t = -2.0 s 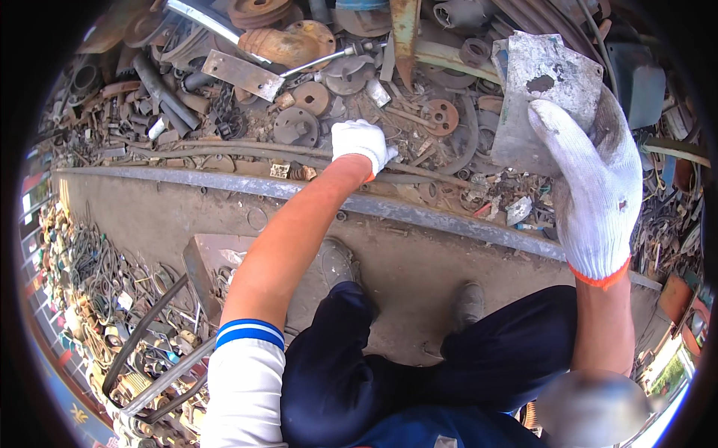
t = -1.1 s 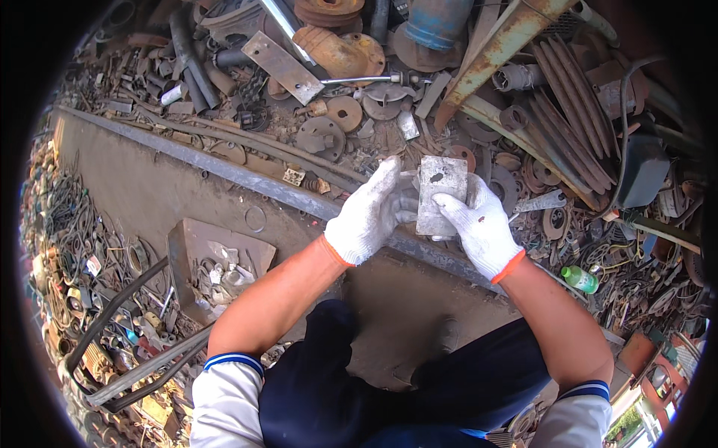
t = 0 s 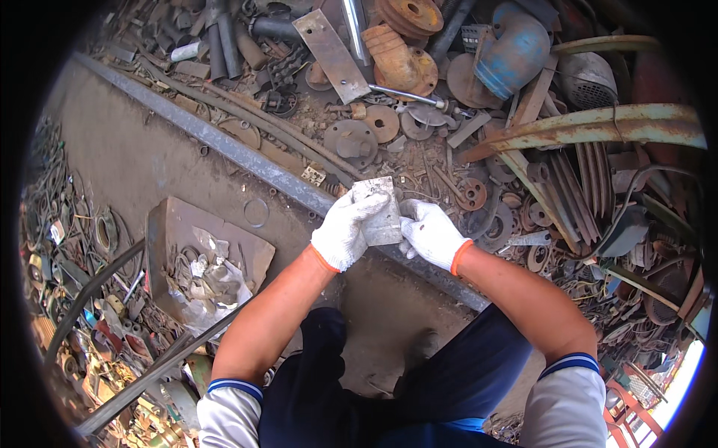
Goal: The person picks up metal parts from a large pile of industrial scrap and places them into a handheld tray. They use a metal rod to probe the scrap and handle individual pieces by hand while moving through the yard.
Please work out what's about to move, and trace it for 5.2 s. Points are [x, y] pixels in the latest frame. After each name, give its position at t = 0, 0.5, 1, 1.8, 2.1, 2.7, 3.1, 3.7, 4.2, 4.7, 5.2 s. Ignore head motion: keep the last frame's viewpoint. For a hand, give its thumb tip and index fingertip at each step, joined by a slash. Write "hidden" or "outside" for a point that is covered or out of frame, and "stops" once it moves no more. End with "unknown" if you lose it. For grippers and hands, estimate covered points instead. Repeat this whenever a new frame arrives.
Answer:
stack of worn gray metal plates: [378, 211] [337, 202] [325, 201] [327, 194] [323, 196] [328, 193] [317, 197] [297, 197] [313, 200] [326, 206] [328, 211]
round silver finned impeller: [427, 115] [427, 115] [427, 115] [423, 113] [432, 112] [425, 107] [474, 59] [400, 153] stops
left hand: [378, 193]/[385, 183] [332, 183]/[341, 168] [317, 174]/[329, 166] [318, 170]/[331, 162] [317, 170]/[327, 167] [319, 166]/[330, 160] [308, 170]/[320, 166] [283, 167]/[298, 170] [303, 171]/[321, 171] [316, 173]/[330, 178] [319, 177]/[336, 177]
right hand: [396, 218]/[395, 214] [401, 171]/[397, 152] [371, 135]/[377, 111] [425, 120]/[428, 111] [431, 119]/[434, 115] [448, 118]/[450, 110] [484, 79]/[491, 74] [428, 201]/[431, 187] [422, 198]/[414, 190] [451, 170]/[445, 154] [433, 203]/[436, 193]

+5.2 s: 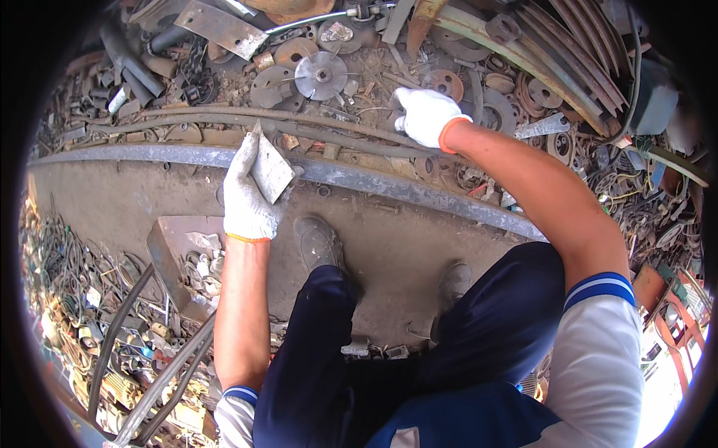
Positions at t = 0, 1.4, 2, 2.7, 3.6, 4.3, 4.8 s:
stack of worn gray metal plates: [270, 167] [258, 152] [273, 145] [240, 114] [218, 139] [206, 159] [199, 165]
short metal bushing: hidden hidden hidden hidden [339, 113] [356, 42] [356, 42]
left hand: [245, 139]/[265, 130] [234, 131]/[248, 108] [252, 124]/[265, 101] [221, 96]/[232, 75] [191, 126]/[198, 103] [180, 140]/[197, 132] [168, 149]/[189, 139]
right hand: [402, 114]/[404, 102] [348, 124]/[366, 116] [338, 123]/[360, 114] [283, 118]/[282, 119] [346, 130]/[329, 111] [381, 149]/[384, 129] [387, 118]/[385, 102]

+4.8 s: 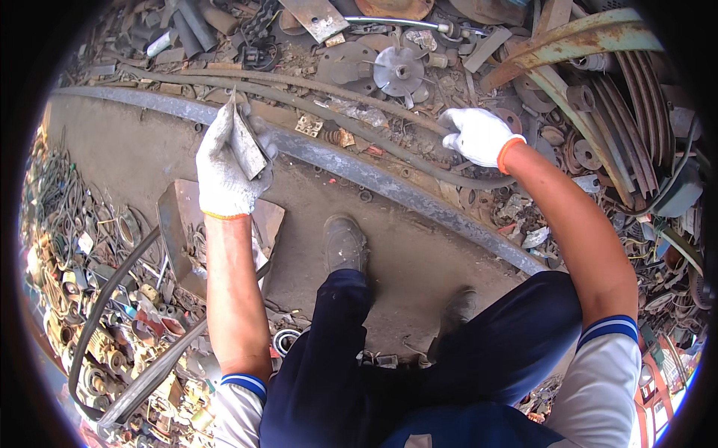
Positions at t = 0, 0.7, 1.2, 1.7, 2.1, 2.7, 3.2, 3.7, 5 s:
stack of worn gray metal plates: [247, 141] [297, 159] [385, 175] [448, 230] [502, 262] [494, 188] [474, 183] [479, 180] [492, 182]
twisted gray metal scrap: [514, 206] [512, 203] [512, 215] [486, 136] stops
jagged shiny metal fragment: [536, 236] [536, 236] [536, 236] [536, 236] [542, 229] [523, 179] hidden hidden hidden
left hand: [214, 115]/[241, 110] [281, 127]/[328, 107] [389, 132]/[413, 134] [501, 152]/[490, 147] [559, 206]/[527, 182] [503, 154]/[507, 150] [482, 152]/[486, 158] [488, 145]/[494, 158] [502, 140]/[510, 150]
right hand: [443, 140]/[443, 123] [519, 209]/[511, 190] [528, 215]/[531, 210] [558, 200]/[554, 179] [536, 224]/[537, 216] [511, 189]/[500, 175] [509, 221]/[506, 220] [556, 222]/[559, 222] [541, 183]/[556, 167]

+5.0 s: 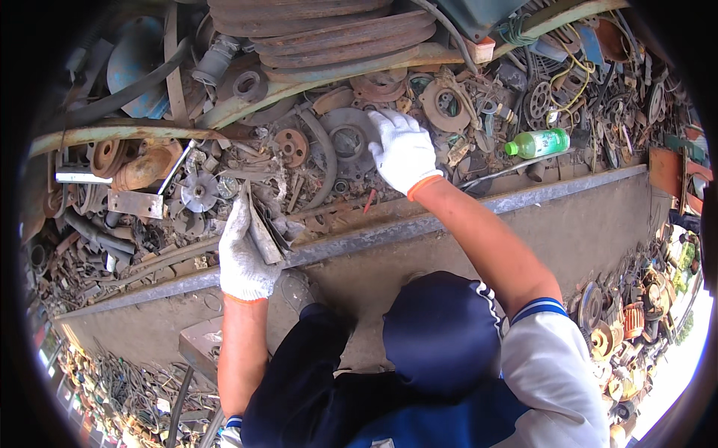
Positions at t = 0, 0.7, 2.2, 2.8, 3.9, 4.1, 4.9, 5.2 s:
stack of worn gray metal plates: [263, 228] [273, 231] [261, 240] [217, 248] [180, 306] [159, 344] [202, 291] [254, 264]
twisted gray metal scrap: [275, 172] [275, 172] [275, 172] [275, 172] [179, 207] [147, 281] hidden hidden
left hand: [236, 200]/[258, 191] [253, 201]/[266, 194] [235, 212]/[256, 201] [188, 232]/[207, 217] [153, 302]/[159, 266] [143, 351]/[143, 311] [169, 279]/[183, 257] [217, 235]/[235, 218]
right hand: [374, 144]/[373, 116] [395, 138]/[395, 124] [394, 150]/[383, 116] [395, 129]/[402, 116] [202, 214]/[205, 199] [168, 289]/[169, 273] [369, 139]/[376, 128] [454, 172]/[469, 158]

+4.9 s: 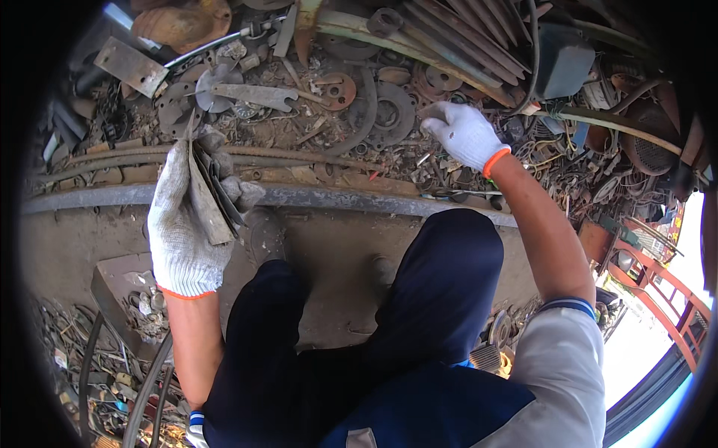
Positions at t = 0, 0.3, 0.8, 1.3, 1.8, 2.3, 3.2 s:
stack of worn gray metal plates: [209, 193] [287, 183] [323, 161] [317, 168] [305, 168] [310, 169] [317, 167]
left hand: [167, 159]/[205, 136] [265, 130]/[289, 124] [316, 118]/[335, 117] [306, 120]/[324, 120] [293, 117]/[314, 118] [297, 119]/[316, 118] [310, 123]/[330, 124]
right hand: [424, 123]/[425, 118] [444, 180]/[457, 174] [449, 153]/[453, 136] [436, 132]/[432, 124] [430, 182]/[434, 180] [416, 167]/[421, 154] [436, 200]/[448, 183]

